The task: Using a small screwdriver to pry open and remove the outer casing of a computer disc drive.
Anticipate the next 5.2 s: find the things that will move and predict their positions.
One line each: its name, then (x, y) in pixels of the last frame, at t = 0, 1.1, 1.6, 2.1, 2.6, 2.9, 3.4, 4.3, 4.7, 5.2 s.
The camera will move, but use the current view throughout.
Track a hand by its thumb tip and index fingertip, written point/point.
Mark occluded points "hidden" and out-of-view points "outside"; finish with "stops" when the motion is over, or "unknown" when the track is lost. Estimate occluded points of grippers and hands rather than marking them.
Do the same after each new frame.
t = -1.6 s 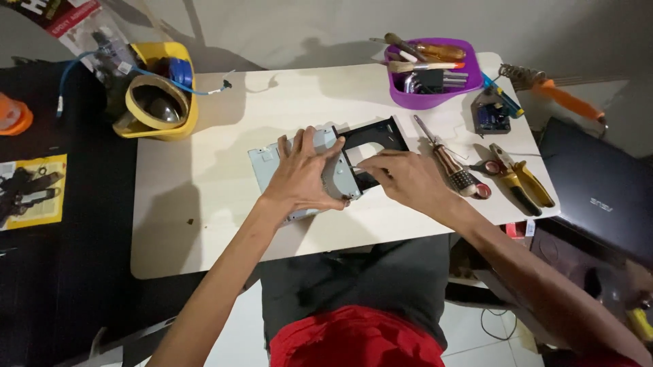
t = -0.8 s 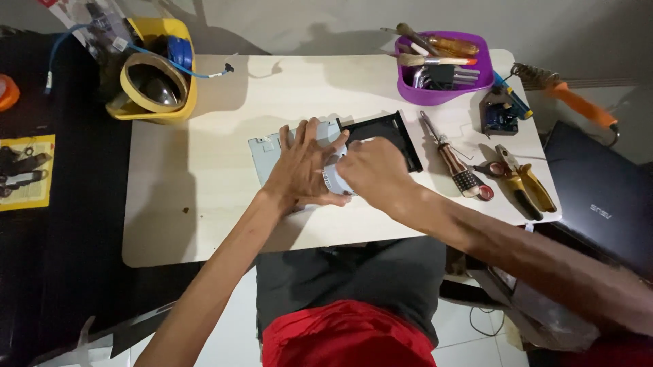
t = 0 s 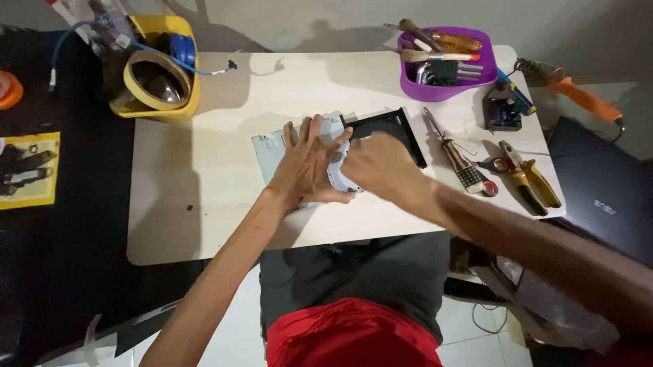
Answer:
small thin screwdriver: hidden (357, 157) (363, 159) (370, 161) (369, 147) (365, 149) (362, 148) (393, 172) (406, 182) (391, 200)
left hand: (355, 201)/(350, 131) (349, 198)/(352, 137) (353, 196)/(354, 136) (349, 197)/(350, 139) (350, 199)/(350, 139) (350, 198)/(348, 140) (350, 198)/(350, 139) (349, 193)/(338, 141) (351, 199)/(354, 133) (353, 195)/(353, 135)
right hand: (360, 160)/(361, 171) (376, 159)/(372, 164) (372, 166)/(367, 170) (382, 159)/(372, 168) (369, 141)/(368, 153) (365, 143)/(358, 150) (364, 145)/(352, 148) (342, 160)/(335, 155) (405, 182)/(388, 176) (397, 204)/(377, 190)

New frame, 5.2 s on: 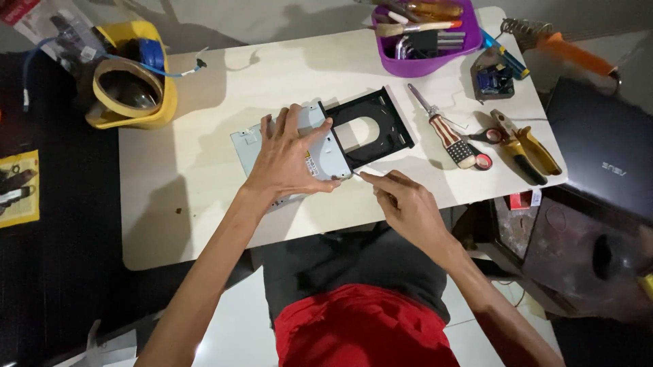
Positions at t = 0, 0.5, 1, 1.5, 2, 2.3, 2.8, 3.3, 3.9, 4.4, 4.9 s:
small thin screwdriver: (375, 187) (371, 196) (373, 201) (368, 198) (386, 188) (381, 177) (371, 172) (362, 168) (375, 143) (377, 148) (379, 152)
left hand: (336, 185)/(331, 124) (336, 186)/(330, 123) (342, 180)/(330, 121) (349, 178)/(331, 117) (347, 184)/(332, 123) (341, 186)/(331, 122) (346, 188)/(330, 122) (344, 184)/(331, 122) (341, 185)/(330, 122) (345, 184)/(331, 119) (334, 179)/(329, 122)
right hand: (382, 190)/(360, 177) (377, 208)/(363, 187) (375, 214)/(364, 190) (366, 210)/(364, 181) (381, 188)/(369, 175) (376, 172)/(363, 169) (366, 178)/(361, 173) (367, 186)/(362, 169) (363, 149)/(358, 155) (366, 164)/(365, 161) (351, 180)/(353, 190)

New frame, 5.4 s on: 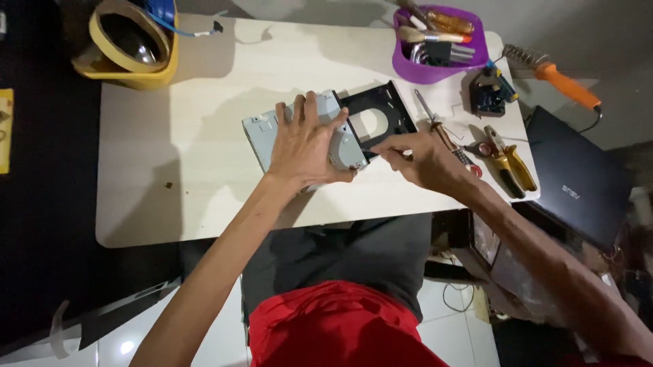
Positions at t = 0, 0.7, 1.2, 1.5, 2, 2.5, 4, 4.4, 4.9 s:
small thin screwdriver: (394, 152) (383, 139) (373, 135) (368, 133) (359, 146) (376, 135) (375, 135) (379, 140) (384, 147)
left hand: (351, 173)/(347, 113) (349, 175)/(346, 113) (356, 179)/(347, 114) (352, 175)/(347, 113) (338, 146)/(348, 114) (352, 177)/(345, 112) (350, 178)/(346, 112) (341, 167)/(346, 111) (352, 178)/(346, 113)
right hand: (381, 155)/(372, 157) (373, 139)/(367, 139) (346, 140)/(355, 142) (372, 150)/(376, 149) (366, 169)/(359, 147) (372, 134)/(359, 134) (374, 136)/(364, 141) (356, 165)/(356, 156) (380, 150)/(366, 157)

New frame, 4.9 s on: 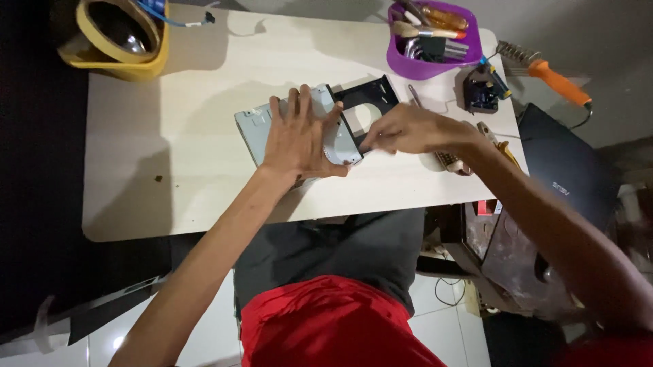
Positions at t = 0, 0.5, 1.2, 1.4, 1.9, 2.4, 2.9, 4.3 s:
small thin screwdriver: (380, 140) (385, 135) (370, 129) (371, 129) (374, 128) (361, 121) hidden (389, 138)
left hand: (347, 171)/(342, 106) (343, 167)/(343, 103) (348, 170)/(345, 105) (350, 171)/(344, 105) (350, 167)/(345, 104) (347, 169)/(342, 106) (337, 144)/(346, 103) (351, 169)/(342, 109)
right hand: (376, 143)/(362, 150) (376, 141)/(366, 144) (369, 139)/(364, 146) (358, 149)/(361, 147) (372, 123)/(359, 130) (361, 121)/(353, 128) (340, 143)/(341, 142) (378, 139)/(365, 135)

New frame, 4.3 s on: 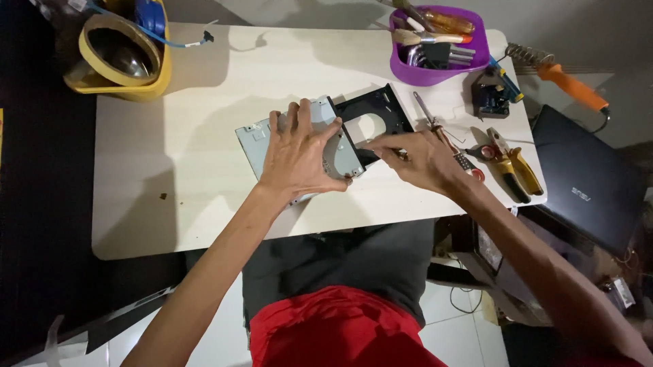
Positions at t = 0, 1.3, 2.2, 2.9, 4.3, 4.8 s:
small thin screwdriver: (388, 152) hidden hidden (379, 156) (395, 221) (387, 229)
left hand: (350, 183)/(341, 123) (349, 181)/(340, 123) (345, 180)/(337, 119) (347, 180)/(339, 119) (266, 165)/(271, 190) (297, 178)/(303, 199)
right hand: (377, 153)/(364, 149) (375, 165)/(377, 175) (381, 171)/(363, 160) (367, 155)/(362, 158) (380, 220)/(374, 213) (381, 234)/(366, 212)

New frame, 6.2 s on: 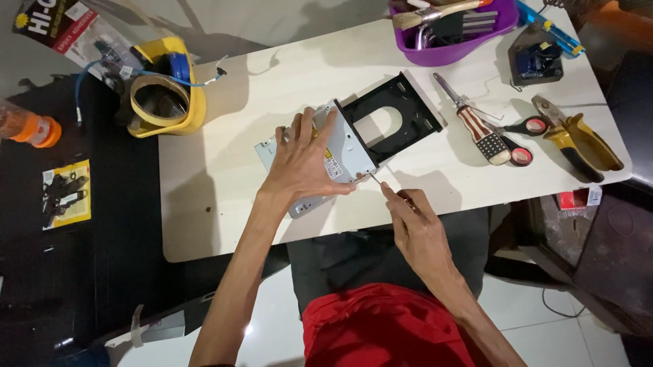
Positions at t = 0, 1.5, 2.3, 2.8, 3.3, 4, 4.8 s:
small thin screwdriver: (396, 196) (395, 188) (393, 184) (383, 190) (381, 195) (396, 154) (394, 154)
left hand: (353, 193)/(336, 113) (360, 187)/(336, 112) (358, 190)/(335, 110) (357, 194)/(335, 111) (365, 187)/(337, 108) (361, 186)/(335, 105) (315, 228)/(272, 138)
right hand: (395, 206)/(382, 190) (389, 188)/(381, 184) (382, 185)/(376, 189) (371, 186)/(368, 191) (371, 194)/(369, 200) (374, 150)/(375, 170) (380, 157)/(374, 170)

